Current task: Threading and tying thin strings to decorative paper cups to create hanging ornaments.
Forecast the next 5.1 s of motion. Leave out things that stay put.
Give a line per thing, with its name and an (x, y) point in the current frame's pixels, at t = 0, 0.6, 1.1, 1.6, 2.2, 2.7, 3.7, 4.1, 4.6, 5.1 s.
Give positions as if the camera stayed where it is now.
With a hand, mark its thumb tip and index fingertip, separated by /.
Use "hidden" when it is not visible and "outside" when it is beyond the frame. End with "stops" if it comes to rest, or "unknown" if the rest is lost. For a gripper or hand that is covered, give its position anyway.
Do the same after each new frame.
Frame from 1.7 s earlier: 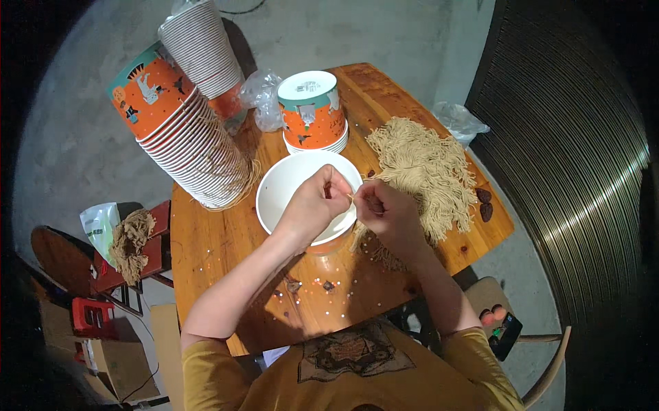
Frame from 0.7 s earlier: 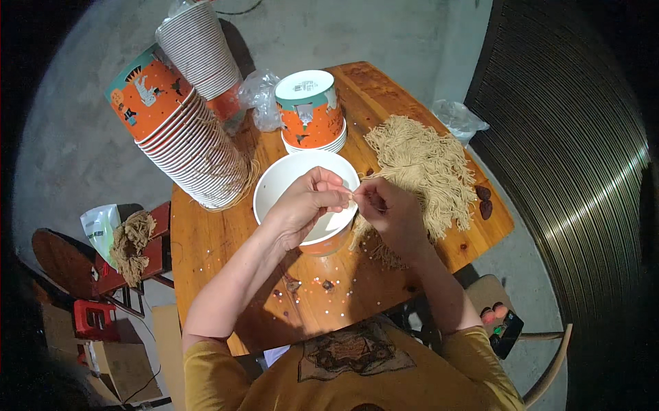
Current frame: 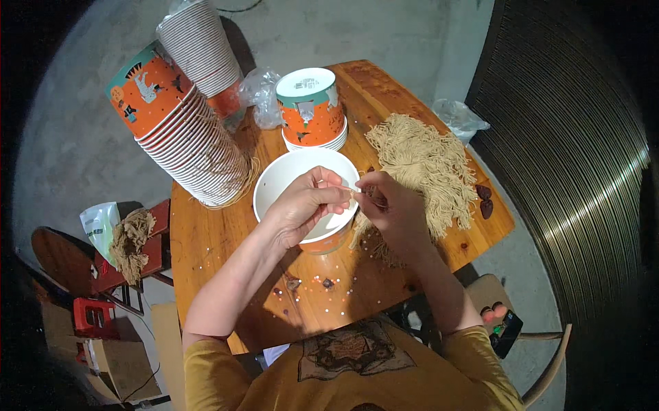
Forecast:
thin beige string: (352, 191) (354, 192) (356, 191) (355, 189) (357, 188) (359, 188) (363, 185) (364, 185) (360, 183) (355, 192)
left hand: (345, 195)/(337, 181) (347, 192)/(338, 180) (347, 191)/(339, 179) (347, 192)/(340, 177) (353, 197)/(352, 179) (355, 199)/(353, 194) (351, 195)/(350, 192) (351, 193)/(350, 192) (345, 187)/(340, 188) (325, 227)/(319, 215)
right hand: (360, 196)/(363, 186) (360, 199)/(363, 187) (361, 198)/(365, 182) (363, 196)/(364, 183) (360, 194)/(365, 187) (363, 188)/(361, 189) (373, 181)/(372, 183) (375, 179)/(372, 180) (365, 195)/(369, 189) (374, 183)/(377, 182)

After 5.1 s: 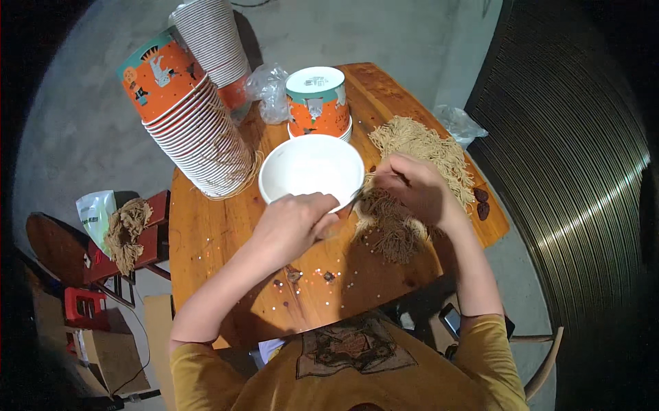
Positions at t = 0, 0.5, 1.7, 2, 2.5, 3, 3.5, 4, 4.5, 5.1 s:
orange paper cup with white interior: (311, 183) (298, 182) (295, 177) (294, 180) (276, 187) (264, 189) (265, 187) (267, 189) (271, 186) (274, 186)
thin beige string: (364, 187) (302, 193) (301, 176) (298, 179) (312, 162) (325, 165) (329, 164) (326, 174) (311, 185) (311, 181)
left hand: (333, 219)/(328, 208) (281, 200)/(282, 200) (291, 217)/(290, 203) (280, 221)/(282, 207) (234, 186)/(237, 180) (227, 184)/(229, 180) (227, 183)/(228, 179) (216, 183)/(227, 177) (302, 207)/(296, 194) (300, 208)/(302, 190)
right hand: (383, 180)/(385, 179) (306, 177)/(312, 175) (303, 161)/(315, 159) (303, 157)/(313, 157) (418, 160)/(409, 146) (426, 171)/(416, 162) (424, 164)/(413, 162) (428, 150)/(422, 149) (328, 208)/(330, 202) (323, 197)/(333, 192)

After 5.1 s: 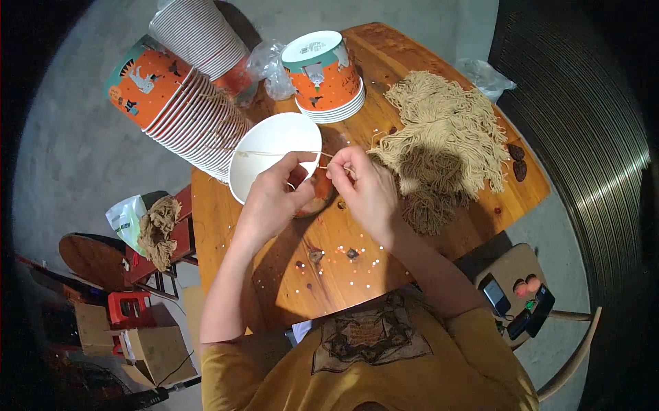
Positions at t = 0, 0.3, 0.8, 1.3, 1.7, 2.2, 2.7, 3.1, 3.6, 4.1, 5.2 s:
orange paper cup with white interior: (278, 164) (279, 164) (282, 164) (286, 163) (285, 164) (290, 166) (294, 165) stops
thin beige string: (317, 153) (320, 146) (315, 149) (324, 147) (334, 150) (334, 151) (274, 150) (272, 150) (277, 151) (300, 141) (284, 148)
left hand: (308, 184)/(310, 164) (309, 183)/(311, 162) (311, 175)/(314, 162) (316, 168)/(314, 173) (305, 145)/(305, 150) (329, 156)/(333, 152) (338, 154)/(342, 159) (338, 152)/(340, 154) (341, 151)/(348, 152) (341, 151)/(347, 153) (341, 158)/(338, 147)
right hand: (333, 169)/(343, 162) (335, 166)/(345, 159) (331, 163)/(339, 159) (333, 163)/(338, 158) (342, 175)/(344, 165) (342, 151)/(340, 145) (330, 142)/(328, 139) (322, 146)/(319, 142) (324, 143)/(321, 139) (350, 141)/(349, 133) (355, 153)/(355, 145)

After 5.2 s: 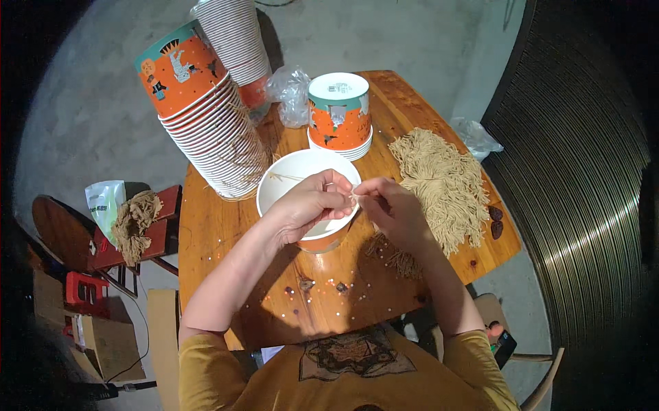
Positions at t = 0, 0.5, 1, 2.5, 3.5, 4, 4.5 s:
thin beige string: (301, 180) (298, 181) (298, 182) (294, 181) (297, 186) (297, 185) (324, 190)
left hand: (352, 201)/(349, 189) (350, 205)/(347, 189) (345, 206)/(343, 199) (352, 203)/(344, 178) (350, 207)/(350, 187) (348, 206)/(345, 188) (350, 225)/(336, 217)
right hand: (364, 199)/(364, 191) (360, 197)/(363, 193) (357, 201)/(365, 196) (362, 204)/(366, 191) (368, 195)/(371, 194) (364, 201)/(366, 197) (379, 200)/(381, 192)

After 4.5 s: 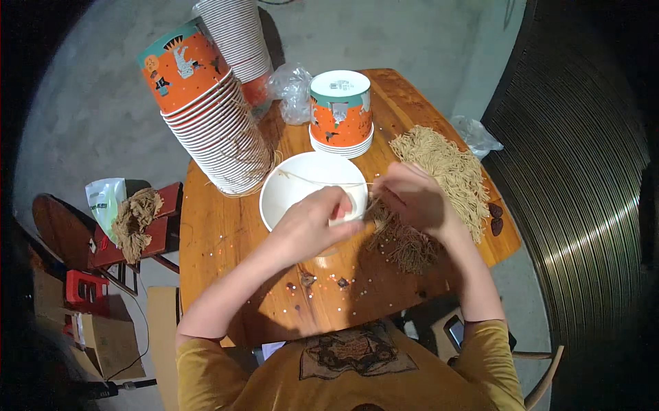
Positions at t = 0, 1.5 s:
orange paper cup with white interior: (313, 199) (319, 239)
thin beige string: (327, 185) (343, 233)
left hand: (353, 220)/(340, 212) (332, 285)/(330, 283)
right hand: (382, 195)/(384, 188) (347, 205)/(323, 210)

